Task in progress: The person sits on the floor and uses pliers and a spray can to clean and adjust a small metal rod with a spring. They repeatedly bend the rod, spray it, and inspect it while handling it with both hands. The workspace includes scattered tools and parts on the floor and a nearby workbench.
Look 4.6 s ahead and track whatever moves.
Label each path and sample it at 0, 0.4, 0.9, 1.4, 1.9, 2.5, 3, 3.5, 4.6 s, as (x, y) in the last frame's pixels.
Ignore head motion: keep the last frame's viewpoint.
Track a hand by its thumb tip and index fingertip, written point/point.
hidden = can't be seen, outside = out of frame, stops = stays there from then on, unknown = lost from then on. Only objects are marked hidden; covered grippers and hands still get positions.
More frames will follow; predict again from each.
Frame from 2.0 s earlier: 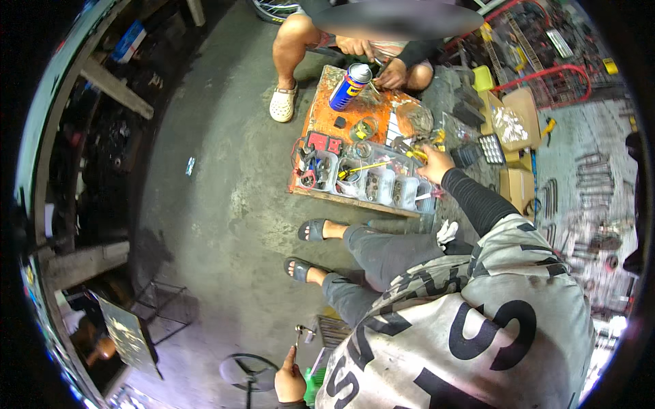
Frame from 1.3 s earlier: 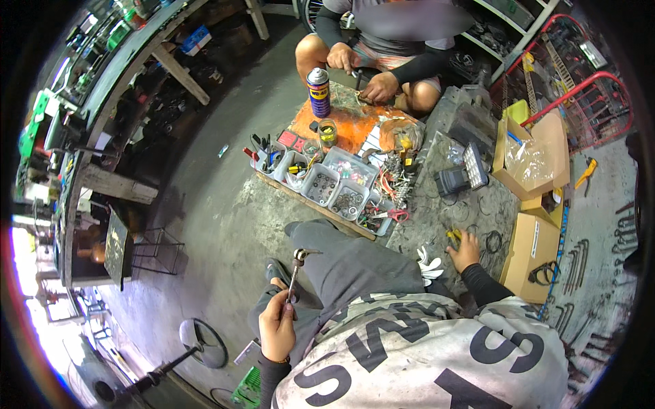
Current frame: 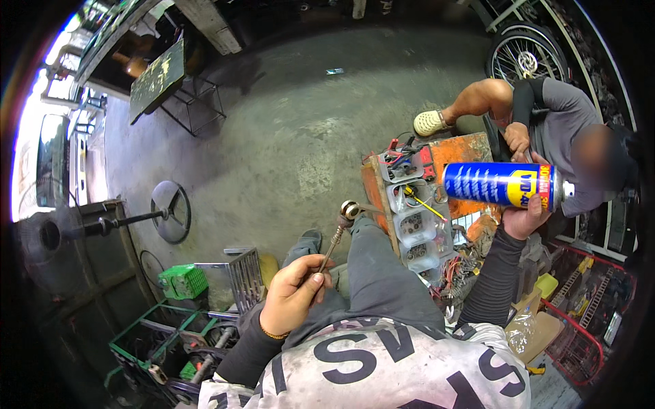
metal rod with spring and brass lever: (336, 237) (326, 294) (361, 367) (370, 372) (372, 371) (365, 365) (359, 360) (342, 339) (338, 333)
blue and yellow WD-40 spray can: (504, 185) (407, 300) outside (420, 397) (419, 392) (416, 390) (412, 397) (378, 361) (364, 340)
left hand: (320, 275)/(328, 262) (320, 326)/(330, 314) (335, 374)/(338, 374) (332, 383)/(341, 383) (335, 382)/(342, 382) unknown
right hand: (531, 191)/(541, 162) (436, 295)/(448, 226) (397, 386)/outside (414, 376)/(402, 404) (414, 371)/(399, 400) (412, 370)/(396, 397) (403, 376)/(398, 403) (374, 357)/(365, 360) (361, 341)/(349, 337)

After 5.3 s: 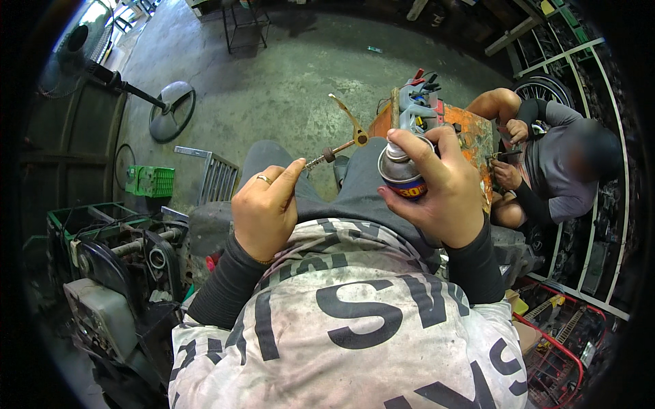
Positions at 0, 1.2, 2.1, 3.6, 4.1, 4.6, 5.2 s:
metal rod with spring and brass lever: (333, 152) (169, 298) (169, 297) (324, 116) (348, 114) (380, 132) (394, 150)
blue and yellow WD-40 spray can: (405, 170) (202, 256) (197, 254) (473, 104) (464, 108) (471, 100) (471, 100)
left hand: (287, 186)/(302, 161) (169, 331)/(167, 319) (169, 327)/(167, 317) (295, 150)/(305, 138) (331, 129)/(338, 121) (362, 153)/(370, 149) (346, 196)/(358, 173)
right hand: (391, 186)/(391, 134) (200, 274)/(165, 272) (194, 273)/(154, 267) (475, 97)/(498, 94) (466, 103)/(489, 97) (466, 107)/(470, 83) (451, 131)/(437, 128)

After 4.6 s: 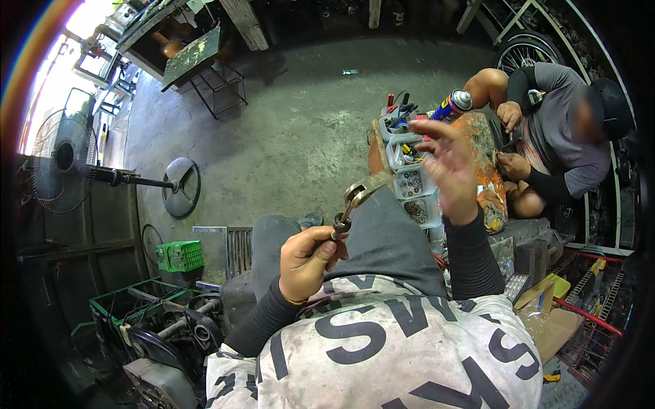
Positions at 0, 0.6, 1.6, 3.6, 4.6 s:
metal rod with spring and brass lever: (346, 213) (352, 245) (340, 257) (333, 364) (334, 368)
left hand: (332, 242)/(340, 233) (320, 295)/(330, 266) (338, 275)/(315, 233) (283, 359)/(261, 355) (283, 358)/(258, 350)
right hand: (430, 153)/(428, 122) (404, 212)/(393, 205) (382, 273)/(383, 269) (403, 379)/(397, 353) (412, 390)/(395, 358)

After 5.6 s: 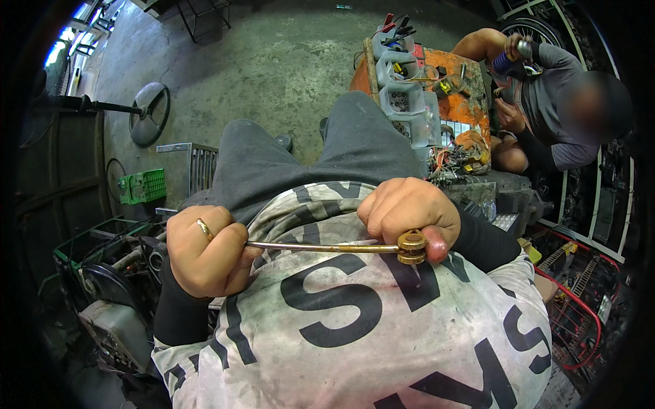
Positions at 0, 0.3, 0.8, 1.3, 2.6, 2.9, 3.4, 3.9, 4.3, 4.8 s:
metal rod with spring and brass lever: (330, 247) (331, 243) (335, 227) (324, 201) (285, 154) (296, 177) (344, 276) (358, 283) (352, 283) (293, 168)
left hand: (262, 247)/(237, 237) (264, 246)/(243, 241) (259, 250)/(235, 256) (255, 236)/(233, 245) (238, 189)/(223, 197) (245, 208)/(225, 219) (259, 303)/(248, 283) (296, 312)/(259, 295) (299, 318)/(263, 294) (261, 201)/(253, 201)
right hand: (454, 256)/(406, 248) (453, 235)/(409, 240) (451, 188)/(409, 228) (431, 146)/(405, 210) (366, 134)/(342, 174) (352, 165)/(363, 156) (435, 218)/(463, 185) (478, 289)/(525, 237) (482, 284)/(529, 235) (413, 119)/(400, 66)

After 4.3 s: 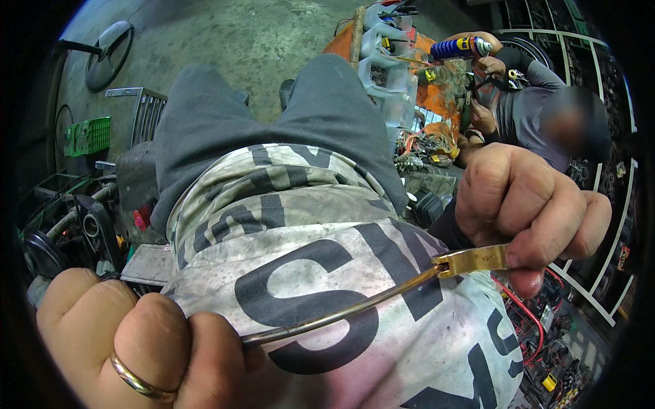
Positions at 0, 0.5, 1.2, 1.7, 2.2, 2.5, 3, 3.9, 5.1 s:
metal rod with spring and brass lever: (355, 308) (257, 122) (149, 100) (135, 88) (216, 16) outside outside outside hidden
left hand: (271, 352)/(217, 330) (207, 162)/(198, 161) (163, 138)/(169, 141) (146, 135)/(157, 140) (202, 56)/(200, 70) (224, 9)/(227, 25) outside outside unknown
right hand: (505, 306)/(552, 256) (419, 92)/(410, 34) (316, 94)/(305, 84) (301, 70)/(289, 63) (245, 1)/outside (269, 79)/(262, 68) (329, 24)/(317, 25) (306, 125)/(312, 132) unknown

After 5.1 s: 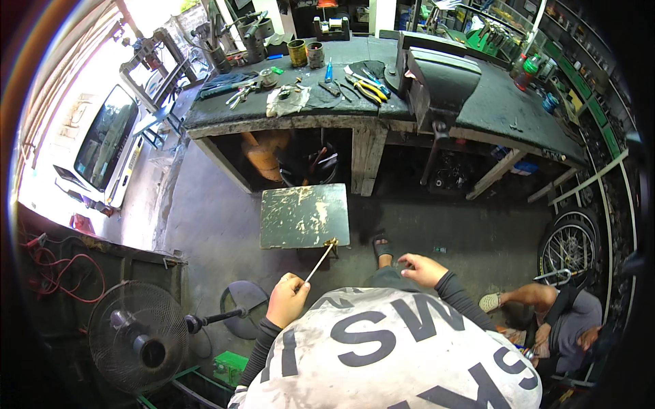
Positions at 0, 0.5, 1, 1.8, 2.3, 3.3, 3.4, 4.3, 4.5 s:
metal rod with spring and brass lever: (318, 264) (330, 171) (326, 106) (309, 82) (313, 68) (300, 108) (297, 101) (309, 75) (309, 76)
blue-handled screwdriver: (376, 83) (376, 83) (376, 83) (378, 90) (372, 64) (320, 95) (316, 89) (325, 55) (320, 55)
left hand: (307, 284)/(303, 286) (325, 192)/(322, 198) (315, 121)/(311, 126) (300, 81)/(301, 78) (310, 67)/(311, 67) (279, 91)/(278, 83) (282, 90)/(282, 82) (301, 73)/(307, 73) (302, 74)/(307, 74)
right hand: (402, 274)/(400, 262) (412, 176)/(400, 169) (390, 145)/(381, 142) (390, 111)/(394, 100) (385, 75)/(393, 70) (318, 104)/(316, 103) (312, 99)/(309, 97) (339, 44)/(331, 55) (328, 45)/(322, 55)

